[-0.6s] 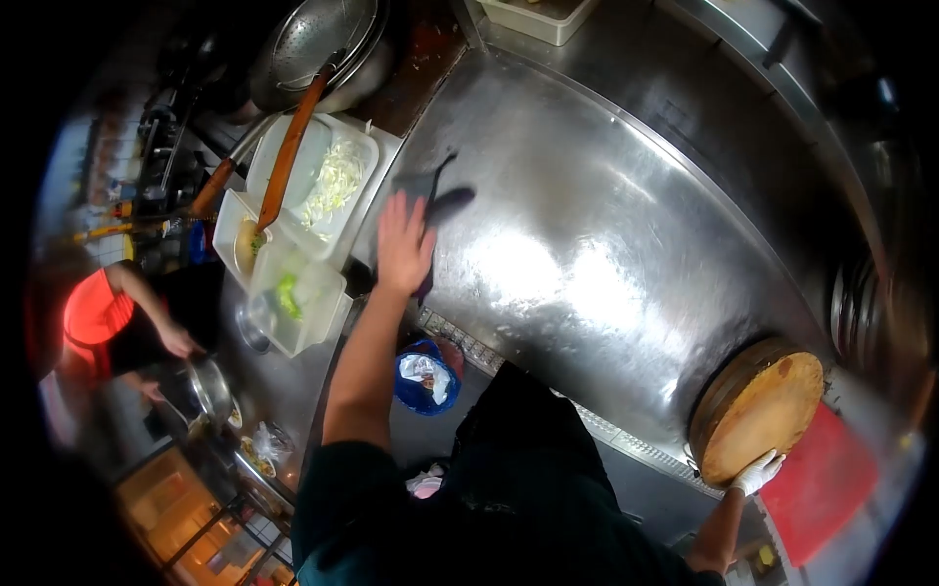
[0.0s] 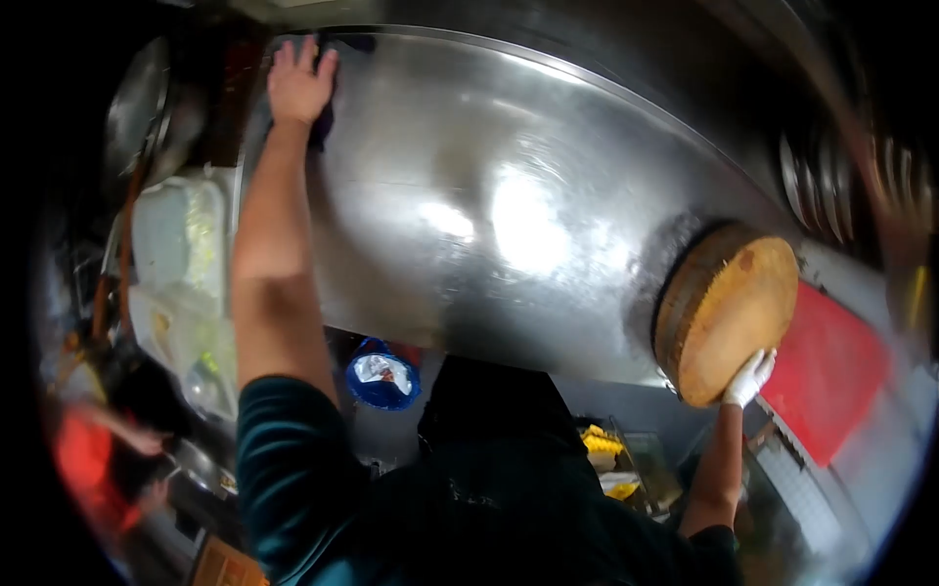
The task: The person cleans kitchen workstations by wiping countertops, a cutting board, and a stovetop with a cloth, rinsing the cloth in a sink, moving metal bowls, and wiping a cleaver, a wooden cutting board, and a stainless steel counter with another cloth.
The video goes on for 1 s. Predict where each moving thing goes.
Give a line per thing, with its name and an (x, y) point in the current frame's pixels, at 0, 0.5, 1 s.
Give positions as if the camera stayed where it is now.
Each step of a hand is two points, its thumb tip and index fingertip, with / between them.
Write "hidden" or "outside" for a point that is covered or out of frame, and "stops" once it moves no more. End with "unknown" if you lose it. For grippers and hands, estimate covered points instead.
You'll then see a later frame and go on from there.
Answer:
dark purple cloth: (311, 91) (564, 308) (348, 286)
left hand: (333, 59)/(310, 39) (559, 314)/(582, 288) (382, 305)/(357, 291)

